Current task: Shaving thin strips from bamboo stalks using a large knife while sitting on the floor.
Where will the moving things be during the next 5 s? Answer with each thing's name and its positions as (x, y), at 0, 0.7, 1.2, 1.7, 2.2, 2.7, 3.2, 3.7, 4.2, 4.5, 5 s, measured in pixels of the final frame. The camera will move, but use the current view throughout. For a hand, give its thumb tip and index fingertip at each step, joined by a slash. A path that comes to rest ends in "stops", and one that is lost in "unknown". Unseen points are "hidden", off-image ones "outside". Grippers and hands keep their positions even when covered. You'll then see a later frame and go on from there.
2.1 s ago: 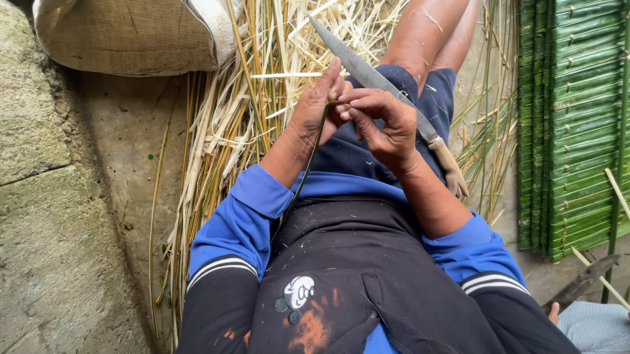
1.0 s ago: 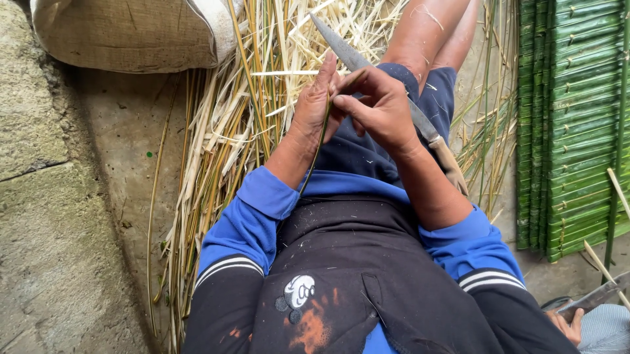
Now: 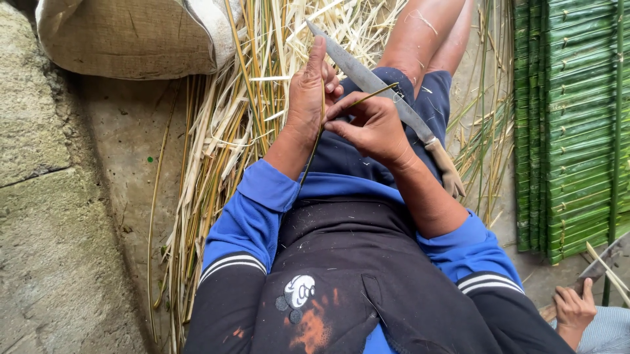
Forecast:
thin green bamboo strip: (321, 130) (333, 120) (325, 126) (319, 133) (325, 121) (320, 128) (318, 128) (328, 114) (328, 103) (327, 104) (319, 119)
left hand: (318, 46)/(319, 72) (343, 40)/(341, 80) (326, 31)/(330, 65) (332, 29)/(342, 62) (328, 33)/(328, 70) (313, 21)/(319, 57) (304, 15)/(313, 50) (355, 29)/(357, 67) (323, 25)/(329, 52) (323, 21)/(329, 44) (306, 13)/(316, 46)
right hand: (330, 129)/(330, 117) (346, 105)/(351, 94) (334, 125)/(338, 115) (325, 138)/(328, 131) (333, 124)/(337, 112) (339, 128)/(345, 119) (335, 135)/(341, 127) (338, 121)/(341, 114) (337, 104)/(343, 90) (336, 108)/(344, 92) (349, 124)/(357, 114)

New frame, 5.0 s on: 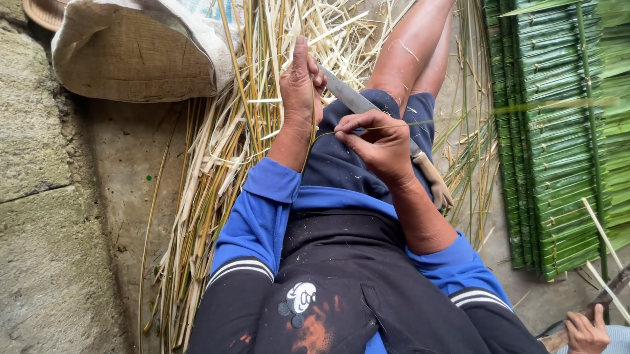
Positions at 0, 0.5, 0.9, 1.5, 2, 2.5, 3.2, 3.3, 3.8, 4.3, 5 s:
thin green bamboo strip: (312, 136) (320, 121) (310, 125) (309, 133) (312, 144) (315, 133) (308, 151) (306, 155) (311, 140) (308, 135) (324, 118)
left hand: (299, 44)/(307, 72) (335, 64)/(335, 98) (307, 57)/(308, 88) (288, 54)/(300, 84) (276, 52)/(291, 79) (315, 63)/(316, 90) (285, 56)/(295, 84) (279, 54)/(290, 81) (297, 49)/(309, 74) (289, 54)/(298, 79) (331, 60)/(330, 93)
right hand: (340, 139)/(346, 130) (329, 123)/(332, 114) (331, 121)/(327, 112) (346, 136)/(343, 129) (356, 129)/(357, 114) (330, 129)/(330, 121) (348, 163)/(347, 154) (352, 168)/(352, 159) (320, 142)/(319, 137) (315, 138)/(317, 132) (333, 113)/(333, 107)

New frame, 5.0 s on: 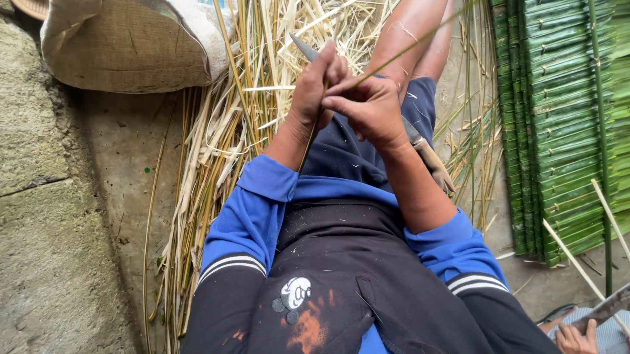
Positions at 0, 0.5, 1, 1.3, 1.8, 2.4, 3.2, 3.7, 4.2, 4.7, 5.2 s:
thin green bamboo strip: (321, 106) (313, 114) (306, 130) (314, 118) (304, 131) (318, 111) (305, 127) (320, 101) (315, 106) (307, 122) (301, 129)
left hand: (328, 45)/(328, 80) (297, 34)/(306, 61) (297, 27)/(307, 52) (326, 45)/(325, 74) (291, 31)/(302, 55) (328, 48)/(327, 81) (293, 30)/(303, 53) (323, 45)/(324, 75) (309, 36)/(314, 63) (292, 29)/(301, 55) (298, 24)/(306, 48)
right hand: (331, 101)/(331, 94) (320, 118)/(321, 110) (314, 139)/(312, 130) (322, 125)/(321, 115) (313, 141)/(312, 129) (326, 117)/(327, 104) (313, 131)/(314, 121) (327, 106)/(332, 92) (323, 111)/(326, 97) (314, 130)/(316, 116) (309, 136)/(310, 126)

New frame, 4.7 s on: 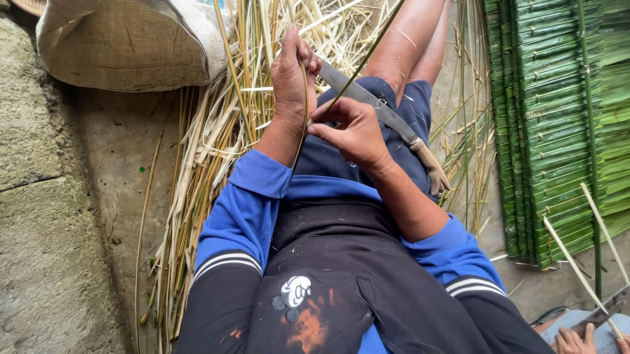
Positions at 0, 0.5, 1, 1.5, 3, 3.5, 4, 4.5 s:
thin green bamboo strip: (305, 124) (299, 131) (320, 93) (306, 111) (301, 114) (292, 127) (303, 94) (301, 97)
left hand: (291, 32)/(300, 58) (297, 28)/(304, 51) (321, 51)/(327, 78) (298, 32)/(306, 54) (281, 31)/(290, 55) (256, 29)/(270, 50) (308, 32)/(314, 59) (293, 25)/(301, 47)
right hand: (312, 132)/(314, 118) (307, 138)/(308, 128) (327, 96)/(335, 83) (313, 118)/(317, 103) (308, 118)/(315, 106) (299, 138)/(302, 124) (311, 101)/(316, 84) (308, 102)/(316, 85)

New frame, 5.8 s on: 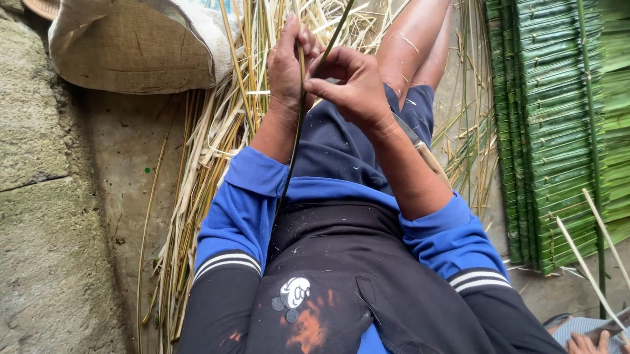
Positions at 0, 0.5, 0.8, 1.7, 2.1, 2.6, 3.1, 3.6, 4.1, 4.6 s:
thin green bamboo strip: (303, 87) (296, 118) (286, 127) (296, 92) (292, 110) (311, 72) (326, 12) (315, 37) (308, 65) (305, 82)
left hand: (288, 19)/(301, 45) (274, 21)/(285, 42) (248, 20)/(266, 39) (287, 25)/(297, 45) (277, 22)/(288, 43) (313, 25)/(323, 50) outside outside/(309, 5) (271, 1)/(287, 16) (253, 14)/(276, 33)
right hand: (310, 90)/(317, 71) (303, 124)/(306, 111) (295, 136)/(297, 120) (302, 96)/(307, 77) (297, 117)/(301, 97) (316, 76)/(322, 55) (333, 5)/outside (318, 44)/(321, 13) (308, 71)/(313, 41) (308, 82)/(308, 59)

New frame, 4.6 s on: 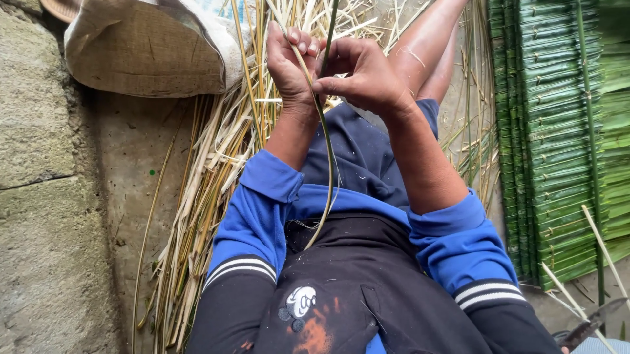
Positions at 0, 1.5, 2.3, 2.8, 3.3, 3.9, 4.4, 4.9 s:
thin green bamboo strip: (315, 90) (320, 108) (313, 117) (308, 140) (303, 163) (301, 175) (303, 174) (295, 167)
left hand: (268, 26)/(289, 44) (285, 65)/(297, 86) (290, 84)/(307, 105) (288, 95)/(301, 112) (289, 135)/(303, 157) (284, 138)/(300, 160) (293, 151)/(305, 173) (286, 150)/(305, 168)
right hand: (319, 91)/(319, 69) (328, 94)/(334, 79) (314, 107)/(319, 95) (316, 141)/(319, 125) (319, 138)/(315, 132) (349, 150)/(340, 155) (356, 154)/(348, 160) (362, 179)/(354, 190)

